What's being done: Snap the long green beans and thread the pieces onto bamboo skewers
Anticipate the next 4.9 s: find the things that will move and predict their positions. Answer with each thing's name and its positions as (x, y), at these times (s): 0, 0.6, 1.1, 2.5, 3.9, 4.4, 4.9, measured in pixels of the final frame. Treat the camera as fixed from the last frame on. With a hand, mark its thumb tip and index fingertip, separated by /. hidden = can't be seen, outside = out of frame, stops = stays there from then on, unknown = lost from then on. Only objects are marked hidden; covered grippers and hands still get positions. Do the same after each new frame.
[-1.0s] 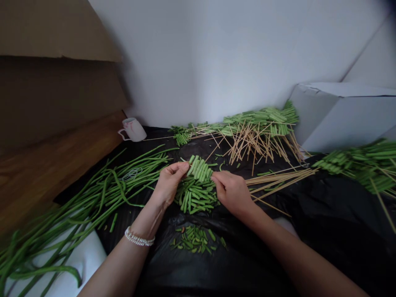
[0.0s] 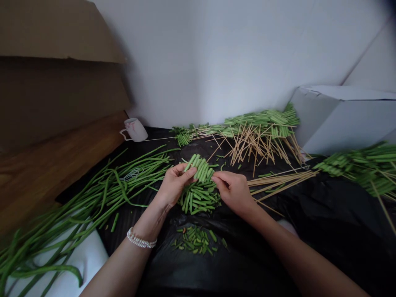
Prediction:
bamboo skewer full of bean pieces: (202, 170) (200, 170) (191, 163) hidden hidden hidden hidden
left hand: (199, 169)/(199, 168) (206, 177)/(200, 166) (198, 169)/(189, 158) (185, 160)/(181, 153) (196, 181)/(192, 182) (195, 183)/(194, 183) (194, 167)/(194, 166)
right hand: (214, 178)/(211, 184) (214, 178)/(211, 185) (215, 176)/(209, 177) (234, 158)/(234, 158) (244, 181)/(239, 185) (238, 184)/(235, 188) (237, 181)/(236, 185)

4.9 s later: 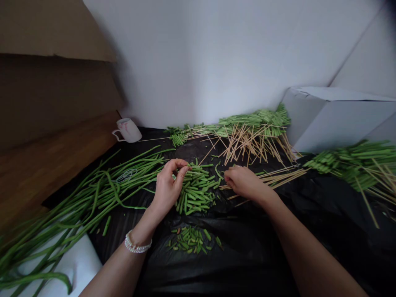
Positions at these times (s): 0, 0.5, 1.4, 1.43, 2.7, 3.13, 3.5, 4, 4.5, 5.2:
green bean piece: (180, 167) (182, 165) (182, 172) (182, 172) (189, 172) (189, 173) (187, 169) (187, 169) (188, 169) (192, 164)
left hand: (188, 168)/(187, 167) (187, 167)/(185, 158) (185, 163)/(184, 159) (185, 164)/(184, 159) (200, 176)/(198, 169) (194, 169)/(191, 168) (190, 169)/(190, 161) (189, 169)/(190, 161) (190, 169)/(192, 162) (192, 169)/(191, 167)
right hand: (231, 180)/(230, 185) (232, 183)/(231, 184) (228, 184)/(228, 184) (228, 184)/(228, 185) (219, 181)/(220, 185) (223, 179)/(221, 182) (215, 175)/(207, 171) stops

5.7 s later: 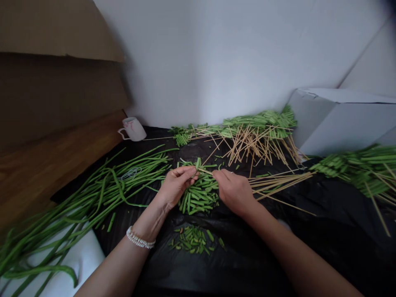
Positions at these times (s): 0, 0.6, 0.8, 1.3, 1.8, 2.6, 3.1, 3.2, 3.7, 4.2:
green bean piece: (198, 165) (200, 166) (200, 166) (201, 168) (194, 162) (196, 165) (205, 171) (205, 171) (207, 171) (214, 165)
left hand: (198, 170)/(198, 170) (200, 172)/(200, 171) (201, 173)/(201, 173) (203, 175)/(202, 173) (195, 167)/(193, 167) (197, 169)/(194, 171) (206, 177)/(204, 177) (204, 175)/(203, 176) (208, 179)/(206, 179) (207, 184)/(205, 185)
right hand: (221, 178)/(213, 177) (218, 177)/(214, 181) (217, 177)/(215, 183) (217, 178)/(215, 182) (221, 178)/(214, 177) (221, 180)/(213, 177) (215, 181)/(209, 182) (215, 180)/(209, 178) (215, 180)/(211, 182) (224, 173)/(219, 171)

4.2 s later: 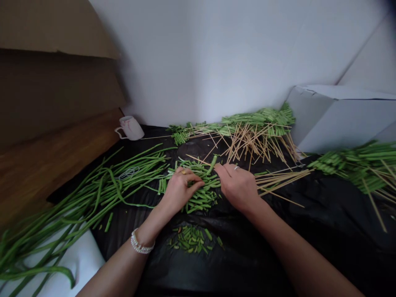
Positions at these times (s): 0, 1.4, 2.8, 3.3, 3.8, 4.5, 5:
bamboo skewer: (205, 163) (204, 167) (203, 167) (204, 167) (203, 168) (204, 172) (204, 174)
green bean piece: (212, 164) (209, 168) (209, 168) (209, 168) (209, 169) (207, 170) (206, 172)
green bean piece: hidden (180, 166) (182, 159) (184, 158) (185, 157) (198, 164) (203, 170)
left hand: (205, 183)/(203, 184) (175, 158)/(176, 161) (184, 162)/(183, 159) (185, 162)/(183, 160) (185, 163)/(183, 161) (198, 169)/(196, 172) (204, 175)/(202, 175)
right hand: (222, 171)/(217, 170) (219, 175)/(212, 171) (221, 175)/(212, 170) (222, 175)/(213, 171) (221, 176)/(212, 172) (218, 179)/(209, 174) (216, 179)/(208, 175)

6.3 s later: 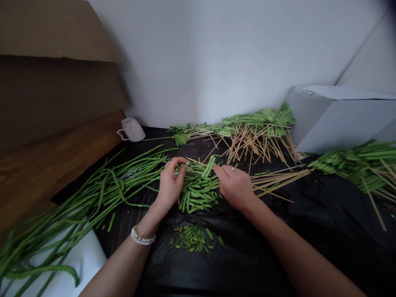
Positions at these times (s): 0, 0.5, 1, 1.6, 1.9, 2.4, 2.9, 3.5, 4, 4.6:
bamboo skewer: (205, 165) (203, 167) (203, 167) (204, 167) (204, 168) (205, 168) (204, 170) (204, 173) (207, 165) (208, 164)
green bean piece: (211, 166) (210, 167) (210, 167) (211, 168) (210, 168) (211, 169) (210, 171) (206, 172) (211, 166) (213, 165)
green bean piece: (209, 166) (207, 167) (207, 167) (208, 167) (208, 168) (208, 168) (208, 170) (204, 172) (209, 165) (211, 164)
green bean piece: (179, 166) (180, 160) (181, 160) (183, 160) (185, 160) (186, 159) (189, 160) (201, 170) (207, 165) (208, 164)
left hand: (187, 166)/(188, 164) (183, 162)/(181, 158) (184, 162)/(184, 156) (185, 163)/(186, 159) (187, 164)/(187, 160) (187, 165)/(186, 164) (191, 166)/(190, 166) (202, 174)/(200, 174) (192, 167)/(191, 162) (189, 181)/(190, 177)

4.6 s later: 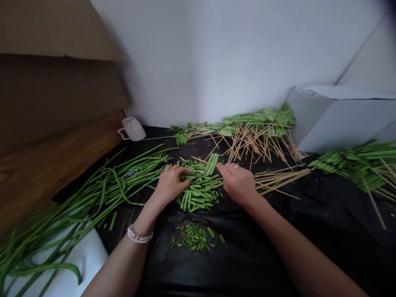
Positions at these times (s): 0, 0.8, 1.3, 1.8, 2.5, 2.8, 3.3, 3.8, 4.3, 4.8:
green bean piece: hidden (183, 162) (185, 160) (186, 160) (188, 159) (191, 161) (206, 165) (206, 165) (204, 166) (203, 167)
left hand: (191, 180)/(191, 176) (184, 160)/(183, 158) (186, 162)/(187, 157) (188, 163)/(188, 157) (188, 164)/(187, 162) (194, 167)/(192, 166) (182, 160)/(182, 159) (178, 172)/(180, 171) (182, 164)/(182, 163) (185, 163)/(184, 160)
right hand: (226, 171)/(217, 166) (223, 172)/(215, 166) (222, 174)/(214, 169) (223, 174)/(215, 170) (223, 176)/(214, 172) (222, 177)/(213, 173) (224, 172)/(217, 169) stops

